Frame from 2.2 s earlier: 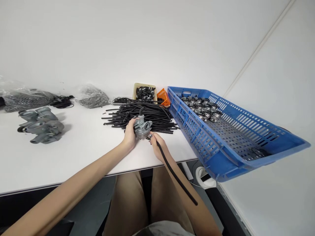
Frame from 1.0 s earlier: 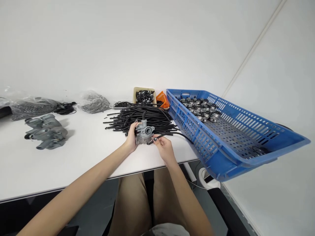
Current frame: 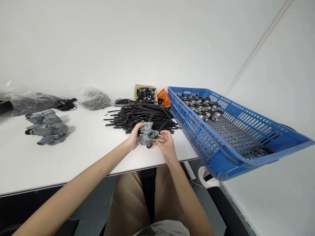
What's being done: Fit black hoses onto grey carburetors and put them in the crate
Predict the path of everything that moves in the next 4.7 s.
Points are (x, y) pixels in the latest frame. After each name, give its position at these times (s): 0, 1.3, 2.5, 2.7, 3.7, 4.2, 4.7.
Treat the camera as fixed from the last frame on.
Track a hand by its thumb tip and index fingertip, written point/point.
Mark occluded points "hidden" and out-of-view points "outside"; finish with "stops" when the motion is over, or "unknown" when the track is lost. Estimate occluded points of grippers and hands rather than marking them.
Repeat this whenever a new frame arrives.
long black hose: (158, 138) (158, 136) (147, 124) (147, 124) (147, 126) (145, 127) (142, 129)
left hand: (143, 121)/(148, 125) (143, 122)/(147, 125) (146, 125)/(151, 131) (147, 123)/(152, 131) (145, 121)/(153, 132) (146, 122)/(152, 134) (147, 124)/(151, 130)
right hand: (152, 140)/(160, 134) (152, 139)/(161, 131) (146, 149)/(152, 128) (147, 149)/(151, 128) (148, 148)/(152, 128) (149, 148)/(153, 128) (150, 144)/(154, 128)

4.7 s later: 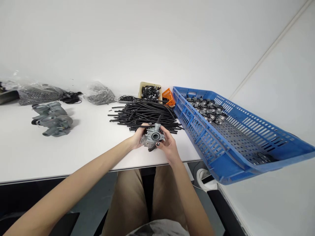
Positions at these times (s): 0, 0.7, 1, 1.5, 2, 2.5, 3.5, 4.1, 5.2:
grey carburetor: (153, 136) (151, 125) (150, 124) (153, 129) (154, 130) (154, 129) (156, 132) stops
long black hose: (147, 127) (152, 130) (153, 128) (155, 130) (154, 133) (154, 133) (156, 135) stops
left hand: (152, 122)/(156, 129) (153, 123)/(150, 116) (151, 121)/(148, 116) (152, 123)/(151, 120) (153, 123)/(152, 120) (153, 123)/(152, 121) (157, 127)/(156, 125) (157, 127)/(157, 126) (158, 128)/(158, 127)
right hand: (155, 142)/(158, 127) (152, 139)/(153, 140) (156, 138)/(156, 136) (158, 138)/(159, 136) (162, 138)/(163, 135) (154, 137)/(165, 124) (154, 138)/(161, 128) (154, 138)/(161, 129) (154, 137)/(162, 131)

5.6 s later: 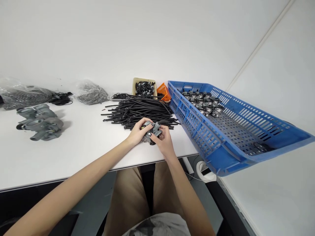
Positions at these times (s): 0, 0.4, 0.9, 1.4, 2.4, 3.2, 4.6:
left hand: (153, 124)/(153, 124) (153, 125)/(152, 124) (150, 121)/(150, 123) (148, 120)/(149, 122) (147, 118)/(147, 121) stops
right hand: (150, 134)/(157, 127) (150, 135)/(157, 127) (148, 139)/(153, 123) (148, 142)/(153, 121) (150, 139)/(154, 121) stops

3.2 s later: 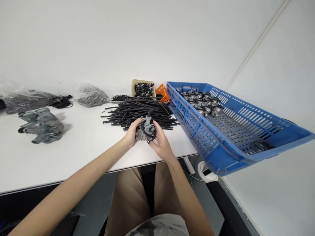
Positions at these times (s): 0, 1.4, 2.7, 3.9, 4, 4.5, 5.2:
grey carburetor: (146, 130) (146, 131) (147, 130) outside (287, 93) (219, 104) (224, 107)
long black hose: (145, 132) (145, 133) (147, 134) outside (283, 97) (219, 104) hidden
right hand: (147, 142)/(152, 121) (149, 140)/(151, 123) (148, 141)/(151, 124) (288, 124)/outside (275, 101)/(306, 79) (227, 106)/(222, 99) (230, 104)/(226, 96)

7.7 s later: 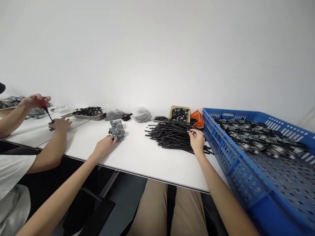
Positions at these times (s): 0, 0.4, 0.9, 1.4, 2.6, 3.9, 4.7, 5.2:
grey carburetor: (117, 134) (158, 153) (176, 148) stops
short black hose: (192, 133) (194, 132) (188, 130) (182, 138) (180, 137) stops
left hand: (118, 138)/(115, 142) (157, 149)/(153, 154) (179, 148)/(180, 139) (180, 153)/(180, 139) (178, 148)/(177, 141) stops
right hand: (189, 132)/(189, 131) (190, 129)/(192, 130) (187, 129)/(186, 129) (181, 140)/(180, 137) (179, 140)/(178, 137) (176, 145)/(176, 137) stops

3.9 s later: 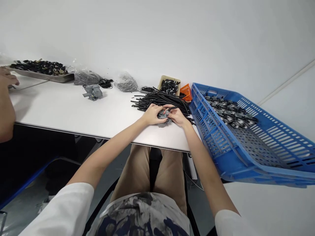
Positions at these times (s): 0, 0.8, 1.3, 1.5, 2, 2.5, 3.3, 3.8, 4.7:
right hand: (166, 115)/(165, 108) (168, 112)/(166, 111) (167, 113)/(164, 109) (168, 112)/(168, 110) (168, 111)/(166, 111) (166, 114)/(163, 108) (168, 111)/(164, 109) (167, 110)/(166, 109) (169, 108)/(166, 109)

